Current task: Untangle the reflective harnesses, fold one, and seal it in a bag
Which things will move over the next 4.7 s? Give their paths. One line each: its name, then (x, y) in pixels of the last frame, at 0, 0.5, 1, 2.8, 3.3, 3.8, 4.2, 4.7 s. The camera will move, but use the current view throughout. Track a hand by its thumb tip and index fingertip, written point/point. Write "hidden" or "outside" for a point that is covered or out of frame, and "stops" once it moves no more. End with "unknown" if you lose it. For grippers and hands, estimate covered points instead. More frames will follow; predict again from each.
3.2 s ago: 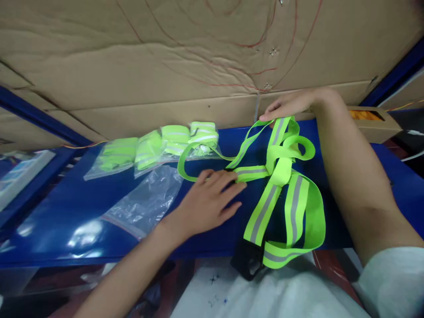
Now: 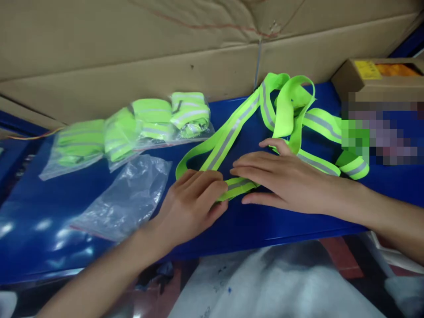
neon green reflective harness with black buckle: (280, 141) (281, 146) (281, 143) (278, 149) (284, 143) (285, 148) (287, 143) (289, 138)
left hand: (223, 191)/(225, 192) (219, 196)/(222, 201) (236, 203)/(234, 193) (175, 234)/(166, 242) (197, 255)/(217, 207) (215, 194)/(229, 163) (214, 189)/(233, 177) (182, 170)/(186, 171)
right hand: (241, 200)/(230, 176) (244, 204)/(242, 185) (240, 194)/(255, 197) (262, 196)/(251, 173) (268, 181)/(255, 160) (285, 168)/(273, 147) (288, 181)/(266, 176) (305, 156)/(296, 165)

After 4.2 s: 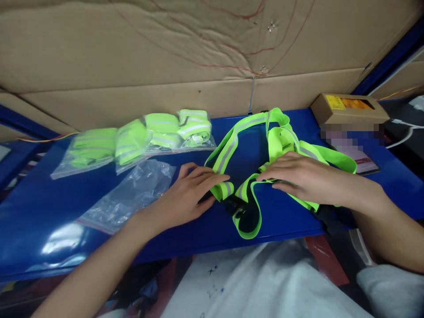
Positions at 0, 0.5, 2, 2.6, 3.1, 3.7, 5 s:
neon green reflective harness with black buckle: (272, 155) (273, 150) (266, 154) (271, 148) (275, 145) (272, 159) (278, 142)
left hand: (212, 192)/(229, 181) (186, 173)/(189, 175) (209, 191)/(218, 199) (204, 188)/(214, 193) (208, 191)/(222, 198) (209, 188)/(212, 188) (210, 190)/(210, 197)
right hand: (273, 185)/(256, 181) (287, 166)/(281, 173) (273, 164)/(261, 155) (273, 176)/(262, 154) (251, 178)/(232, 173) (277, 149)/(268, 117) (305, 116)/(302, 117)

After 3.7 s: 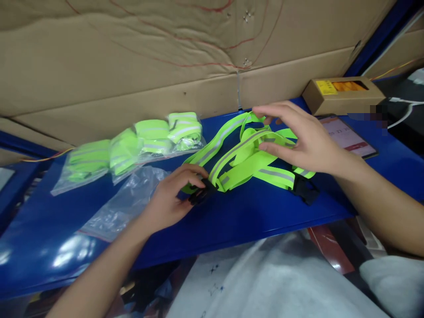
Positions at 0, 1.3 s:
neon green reflective harness with black buckle: (258, 155) (266, 136)
left hand: (201, 190)/(203, 190) (200, 191)/(200, 199)
right hand: (261, 143)/(249, 112) (293, 105)/(291, 107)

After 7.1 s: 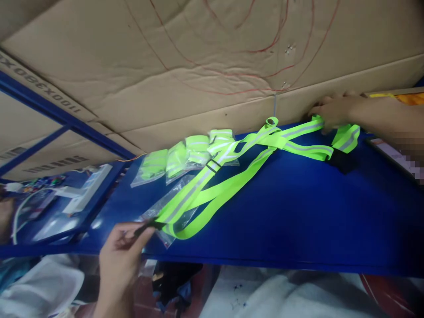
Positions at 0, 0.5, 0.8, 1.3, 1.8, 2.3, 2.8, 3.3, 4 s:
neon green reflective harness with black buckle: (255, 146) (257, 149) (256, 152) (234, 162) (274, 158) (276, 156) (265, 166) (263, 157) (258, 166)
right hand: (300, 103)/(313, 111) (280, 149)/(278, 141) (279, 153)/(278, 144) (287, 152)/(282, 151) (288, 143)/(293, 151) (297, 150)/(291, 147) (288, 171)/(279, 172) (304, 154)/(294, 154) (308, 178)/(287, 168)

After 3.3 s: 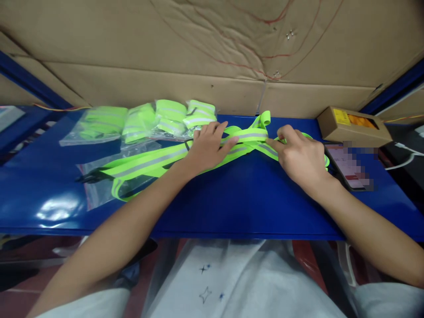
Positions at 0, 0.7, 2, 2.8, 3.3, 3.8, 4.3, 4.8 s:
neon green reflective harness with black buckle: (242, 141) (235, 149) (245, 167) (241, 168) (244, 167) (246, 170) (248, 175) (241, 174)
left hand: (233, 141)/(227, 124) (207, 143)/(213, 143) (247, 171)/(241, 156) (244, 153)/(234, 143) (231, 147)/(235, 145) (228, 150)/(227, 152) (242, 161)/(243, 145) (230, 157)/(249, 146)
right hand: (278, 144)/(269, 144) (276, 166)/(260, 156) (263, 167)/(254, 157) (275, 164)/(265, 159) (275, 177)/(258, 149) (267, 171)/(259, 159) (274, 181)/(266, 164) (268, 193)/(258, 190)

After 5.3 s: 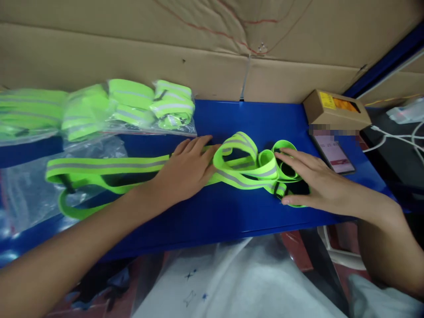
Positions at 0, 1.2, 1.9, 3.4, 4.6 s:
neon green reflective harness with black buckle: (233, 170) (198, 151) (194, 150) (195, 156) (199, 155)
left hand: (215, 162)/(219, 150) (139, 170)/(147, 146) (165, 174)/(175, 150) (146, 158)/(165, 158) (169, 188)/(185, 176)

